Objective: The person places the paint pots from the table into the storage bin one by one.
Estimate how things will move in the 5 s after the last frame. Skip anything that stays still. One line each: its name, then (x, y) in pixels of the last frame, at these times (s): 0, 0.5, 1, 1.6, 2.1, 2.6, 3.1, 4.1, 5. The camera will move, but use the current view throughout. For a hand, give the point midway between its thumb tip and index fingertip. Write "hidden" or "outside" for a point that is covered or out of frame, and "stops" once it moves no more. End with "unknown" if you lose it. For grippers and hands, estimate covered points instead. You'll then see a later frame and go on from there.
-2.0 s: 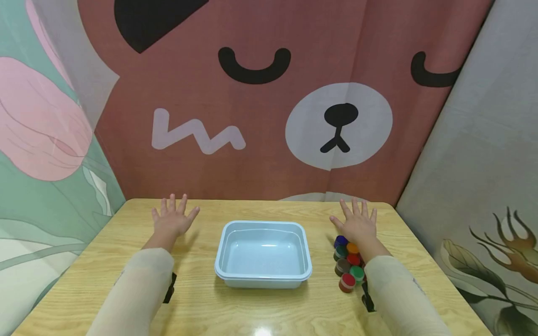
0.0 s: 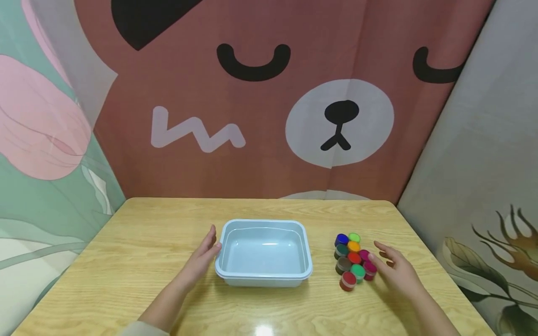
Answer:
magenta paint pot: (370, 270) (370, 270) (370, 270) (369, 270) (370, 270) (377, 265) (368, 250) (328, 231) (284, 226)
right hand: (375, 249) (380, 261) (375, 267) (372, 268) (372, 269) (379, 262) (369, 247) (328, 228) (283, 225)

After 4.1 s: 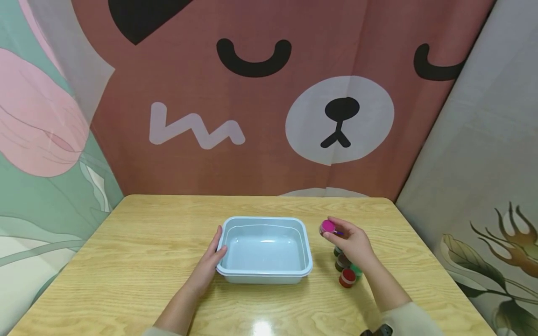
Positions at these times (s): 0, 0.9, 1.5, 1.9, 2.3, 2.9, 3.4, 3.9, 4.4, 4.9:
magenta paint pot: (328, 229) (284, 223) (261, 227) (253, 229) (243, 232) (239, 238) (239, 241) stops
right hand: (328, 225) (283, 222) (260, 226) (252, 230) (242, 233) (239, 239) (238, 243) (238, 241) (242, 236) (256, 226)

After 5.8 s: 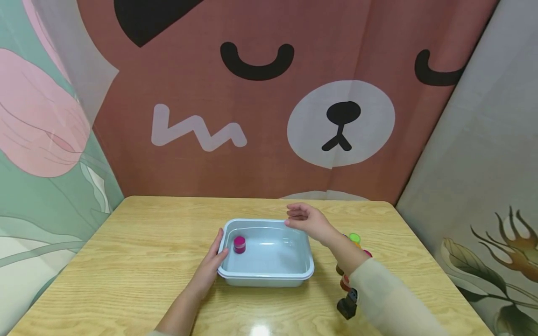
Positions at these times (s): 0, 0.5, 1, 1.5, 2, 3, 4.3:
right hand: (288, 215) (308, 217) (328, 222) (349, 229) (364, 239) (368, 253) (368, 251)

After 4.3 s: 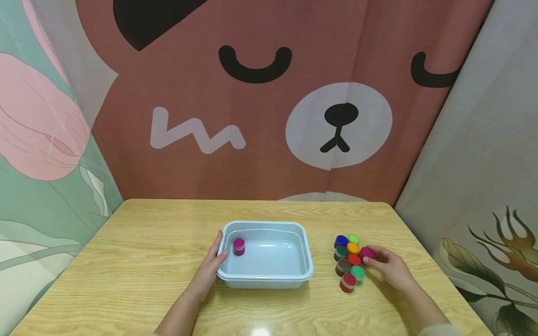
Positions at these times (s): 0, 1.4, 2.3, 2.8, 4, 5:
magenta paint pot: (367, 255) (354, 235) (322, 223) (302, 221) (262, 227) (251, 238)
right hand: (367, 252) (355, 232) (323, 219) (303, 218) (262, 227) (251, 239)

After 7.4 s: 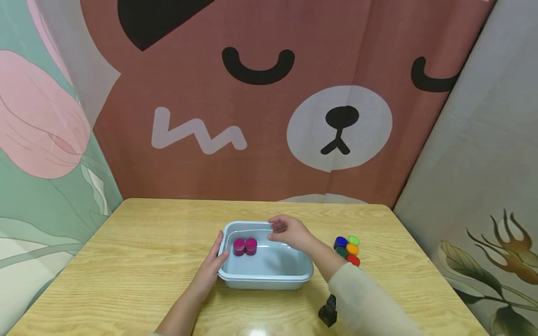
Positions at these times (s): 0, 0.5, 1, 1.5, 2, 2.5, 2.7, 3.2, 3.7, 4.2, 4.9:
green paint pot: (357, 275) (357, 275) (357, 275) (357, 275) (357, 275) (357, 275) (357, 275) (357, 275) (357, 275) (358, 275) (366, 268)
right hand: (270, 231) (285, 225) (304, 224) (323, 226) (342, 237) (358, 254) (361, 260) (363, 271) (362, 275) (360, 276) (369, 267)

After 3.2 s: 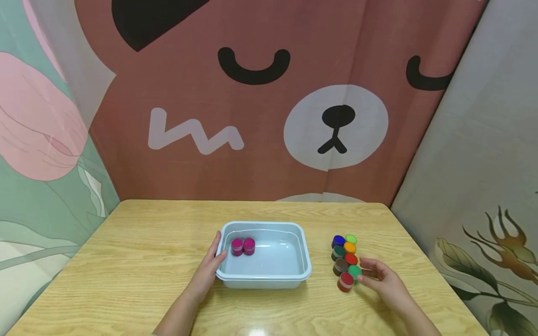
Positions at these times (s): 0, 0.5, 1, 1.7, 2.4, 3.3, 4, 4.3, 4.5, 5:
green paint pot: (355, 273) (355, 274) (355, 274) (363, 267) (345, 246) (301, 234) (277, 233) (272, 235) (269, 236) (264, 239)
right hand: (360, 269) (360, 274) (358, 274) (366, 266) (349, 242) (302, 232) (278, 231) (273, 234) (270, 236) (264, 240)

